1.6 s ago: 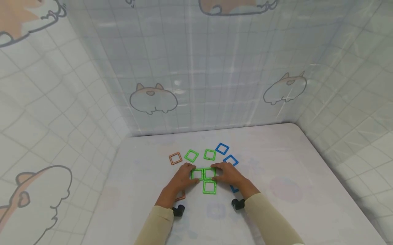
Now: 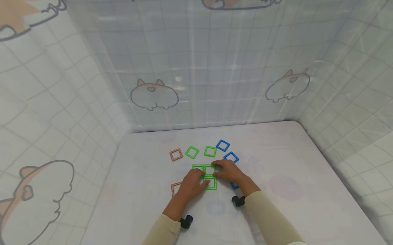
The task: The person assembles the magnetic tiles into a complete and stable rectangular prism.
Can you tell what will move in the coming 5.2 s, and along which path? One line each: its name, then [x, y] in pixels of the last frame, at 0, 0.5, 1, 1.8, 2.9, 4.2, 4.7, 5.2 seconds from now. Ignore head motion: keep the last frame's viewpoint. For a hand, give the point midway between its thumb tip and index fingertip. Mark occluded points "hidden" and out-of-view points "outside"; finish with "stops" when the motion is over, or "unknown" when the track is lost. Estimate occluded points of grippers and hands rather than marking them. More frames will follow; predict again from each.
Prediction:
green square magnetic tile: [210, 183] [210, 183] [211, 183] [210, 184] [209, 188] [202, 185] [199, 176] [197, 173]
left hand: [202, 179] [203, 181] [205, 185] [205, 186] [203, 191] [197, 185] [193, 177] [192, 173]
right hand: [207, 171] [207, 171] [207, 171] [207, 172] [207, 171] [200, 172] stops

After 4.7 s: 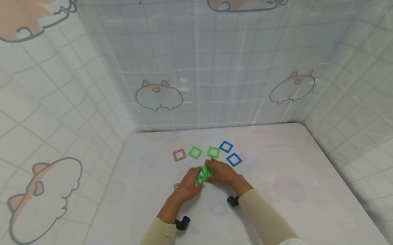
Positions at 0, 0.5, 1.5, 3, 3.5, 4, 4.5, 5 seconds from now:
green square magnetic tile: [202, 176] [200, 173] [198, 169] stops
left hand: [196, 177] [195, 173] [194, 166] [192, 167] stops

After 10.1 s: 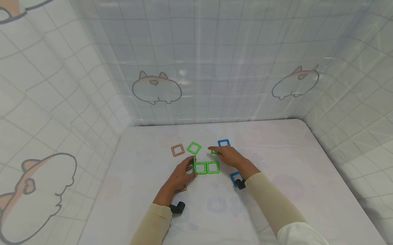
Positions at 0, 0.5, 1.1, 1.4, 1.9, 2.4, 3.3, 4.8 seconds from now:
green square magnetic tile: [216, 152] [217, 152] [218, 152] [215, 154] [209, 157] [204, 158] [214, 185] [212, 194]
right hand: [207, 152] [209, 153] [210, 153] [209, 154] [201, 157] [197, 158] [204, 189] [205, 194]

